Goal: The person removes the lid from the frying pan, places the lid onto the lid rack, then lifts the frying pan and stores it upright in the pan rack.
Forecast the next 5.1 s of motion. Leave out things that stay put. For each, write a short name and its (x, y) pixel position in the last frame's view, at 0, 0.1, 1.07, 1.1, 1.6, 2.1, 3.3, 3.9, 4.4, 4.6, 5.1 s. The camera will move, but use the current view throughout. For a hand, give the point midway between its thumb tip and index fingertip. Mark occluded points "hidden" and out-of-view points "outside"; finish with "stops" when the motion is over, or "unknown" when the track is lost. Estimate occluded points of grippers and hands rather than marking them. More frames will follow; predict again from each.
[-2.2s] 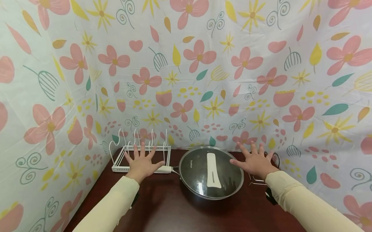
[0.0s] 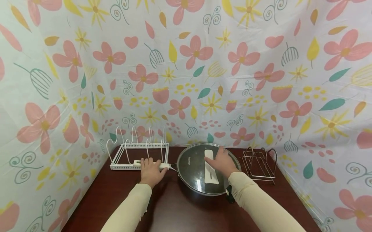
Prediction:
glass lid with white handle: (209, 169) (209, 169) (209, 169) (209, 169) (210, 169) (210, 168) (216, 160) (229, 153) (239, 148) (244, 145) (263, 138)
right hand: (220, 153) (218, 156) (214, 161) (215, 161) (215, 163) (216, 159) (221, 151) (233, 144) (242, 139) (245, 136) (261, 131)

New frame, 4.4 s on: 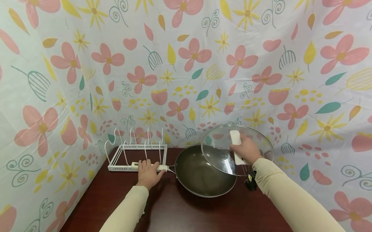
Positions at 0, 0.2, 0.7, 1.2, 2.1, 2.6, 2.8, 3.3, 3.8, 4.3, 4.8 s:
glass lid with white handle: (237, 150) (242, 147) (261, 140) (277, 136) (299, 127) (307, 129) (307, 131) (307, 140) (301, 146) (298, 150) (294, 151)
right hand: (240, 141) (243, 139) (258, 133) (273, 128) (287, 119) (293, 124) (295, 127) (294, 135) (289, 142) (287, 146) (285, 147)

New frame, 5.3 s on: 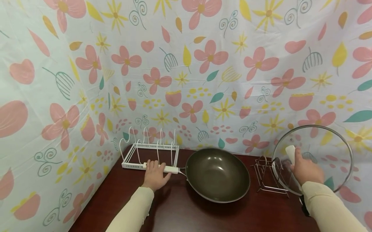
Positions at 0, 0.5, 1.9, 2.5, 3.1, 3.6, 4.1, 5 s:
right hand: (300, 156) (298, 157) (296, 158) (296, 158) (296, 159) (296, 158) (262, 163) (254, 182)

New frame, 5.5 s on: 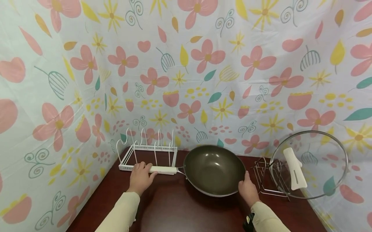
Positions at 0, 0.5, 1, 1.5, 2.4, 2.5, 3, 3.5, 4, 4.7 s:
left hand: (160, 169) (162, 166) (161, 166) (160, 172) (162, 182) (161, 183) (162, 184) (161, 184) (162, 184) (150, 193)
right hand: (251, 176) (250, 171) (250, 170) (242, 185) (195, 193) (193, 192) (187, 177) stops

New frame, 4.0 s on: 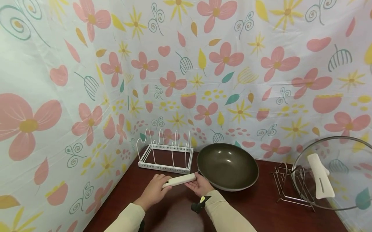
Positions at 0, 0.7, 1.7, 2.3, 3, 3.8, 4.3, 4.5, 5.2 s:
dark frying pan with white handle: (228, 167) (227, 166) (222, 165) (220, 165) stops
left hand: (178, 183) (167, 191) (183, 184) (206, 186) (219, 188) (226, 188) (224, 189) (224, 188) (221, 188)
right hand: (200, 174) (202, 176) (209, 186) (214, 189) (223, 194) (248, 200) (250, 201) stops

